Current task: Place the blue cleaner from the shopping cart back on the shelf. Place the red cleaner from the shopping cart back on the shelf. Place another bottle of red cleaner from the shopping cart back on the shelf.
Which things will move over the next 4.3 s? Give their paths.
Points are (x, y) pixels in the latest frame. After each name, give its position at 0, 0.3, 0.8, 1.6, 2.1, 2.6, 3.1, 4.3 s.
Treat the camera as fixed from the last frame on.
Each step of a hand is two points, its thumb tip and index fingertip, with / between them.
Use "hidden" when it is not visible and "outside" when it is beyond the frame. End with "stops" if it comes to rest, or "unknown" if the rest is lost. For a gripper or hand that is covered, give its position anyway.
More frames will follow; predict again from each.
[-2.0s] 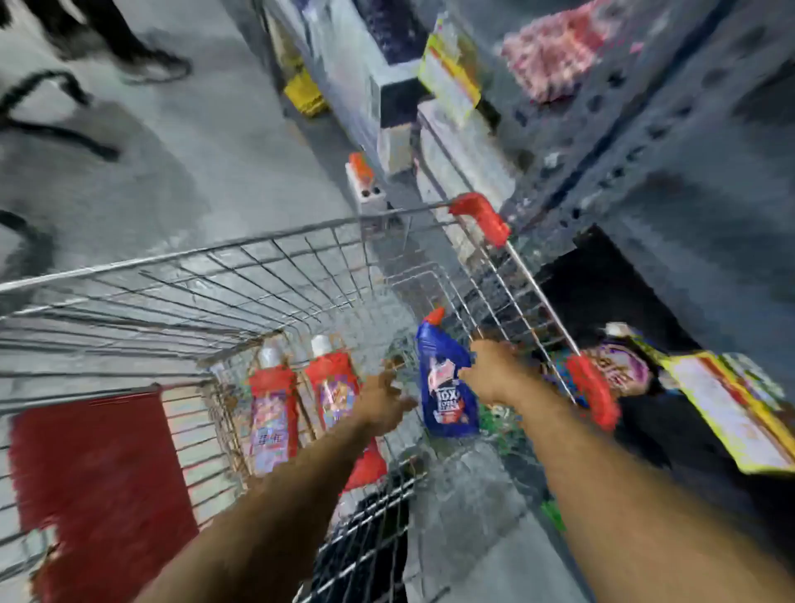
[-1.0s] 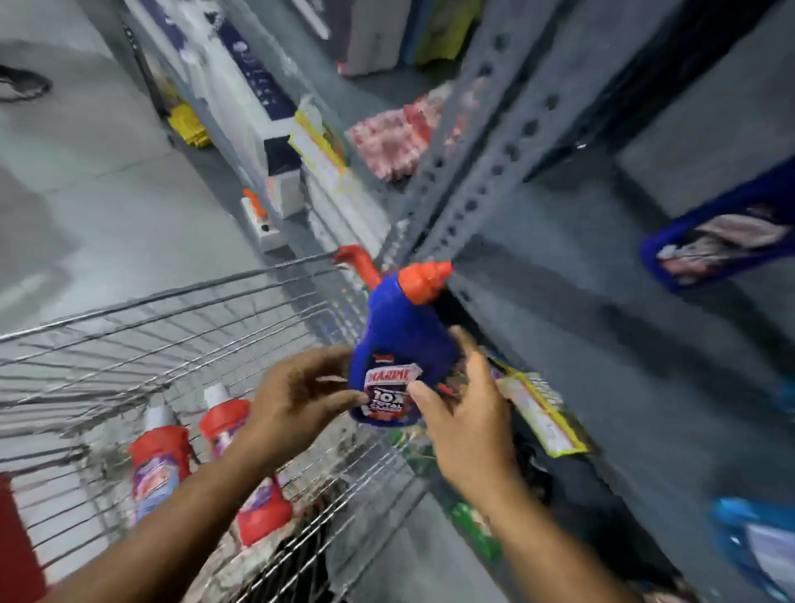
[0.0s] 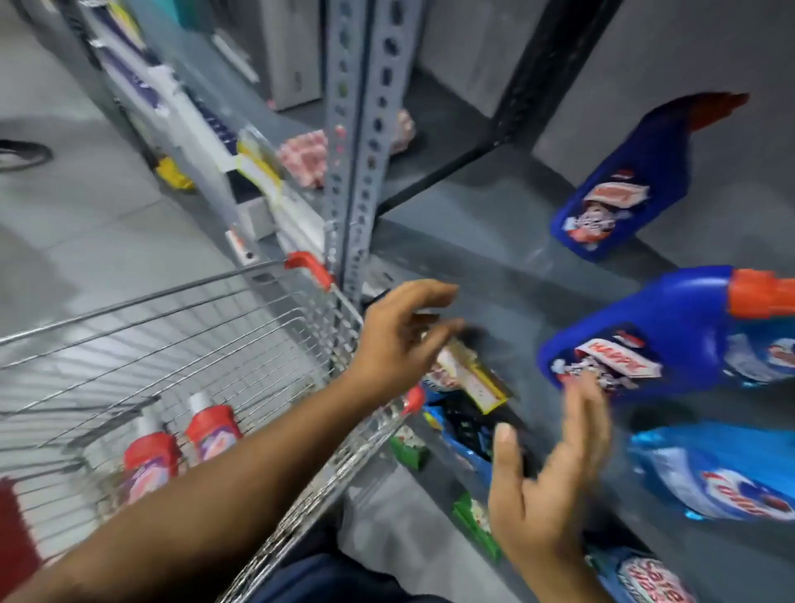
red Harpic bottle with white cap: (216, 438) (216, 438) (224, 467) (221, 411) outside outside outside outside
red Harpic bottle with white cap: (150, 464) (150, 464) (150, 464) (150, 464) hidden hidden hidden (147, 504)
left hand: (457, 323)/(455, 295) (174, 414)/(156, 400) (213, 490)/(209, 493) (219, 465)/(211, 430) outside outside outside (159, 538)/(143, 529)
right hand: (505, 423)/(563, 374) (251, 417)/(243, 391) (219, 451)/(225, 450) (244, 413)/(246, 382) outside outside unknown

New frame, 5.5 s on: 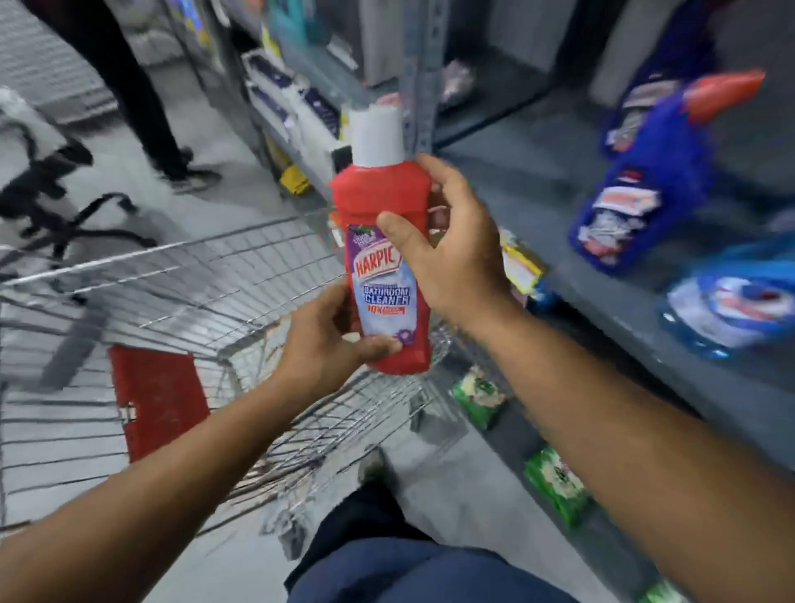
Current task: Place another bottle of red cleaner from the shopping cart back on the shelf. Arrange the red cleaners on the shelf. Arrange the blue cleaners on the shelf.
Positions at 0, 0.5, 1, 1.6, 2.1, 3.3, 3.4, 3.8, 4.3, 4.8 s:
red Harpic bottle with white cap: (385, 255) outside outside outside stops
left hand: (398, 351)/(380, 288) outside outside outside outside outside outside outside outside outside
right hand: (382, 214)/(417, 161) outside outside outside outside outside unknown

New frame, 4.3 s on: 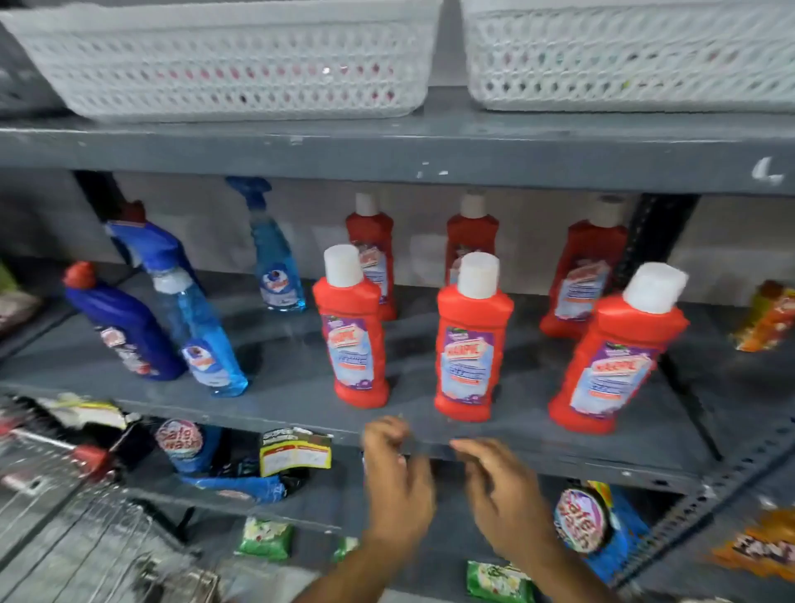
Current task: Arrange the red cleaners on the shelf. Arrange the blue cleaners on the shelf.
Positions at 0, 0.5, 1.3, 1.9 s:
blue Harpic bottle with orange cap: (122, 327) (122, 327) (122, 327) (78, 327)
left hand: (412, 461)/(409, 429) (247, 422)/(229, 367) (154, 409)/(157, 361) (49, 377)/(53, 325)
right hand: (471, 472)/(451, 435) (287, 407)/(303, 377) (209, 392)/(235, 353) (93, 393)/(120, 335)

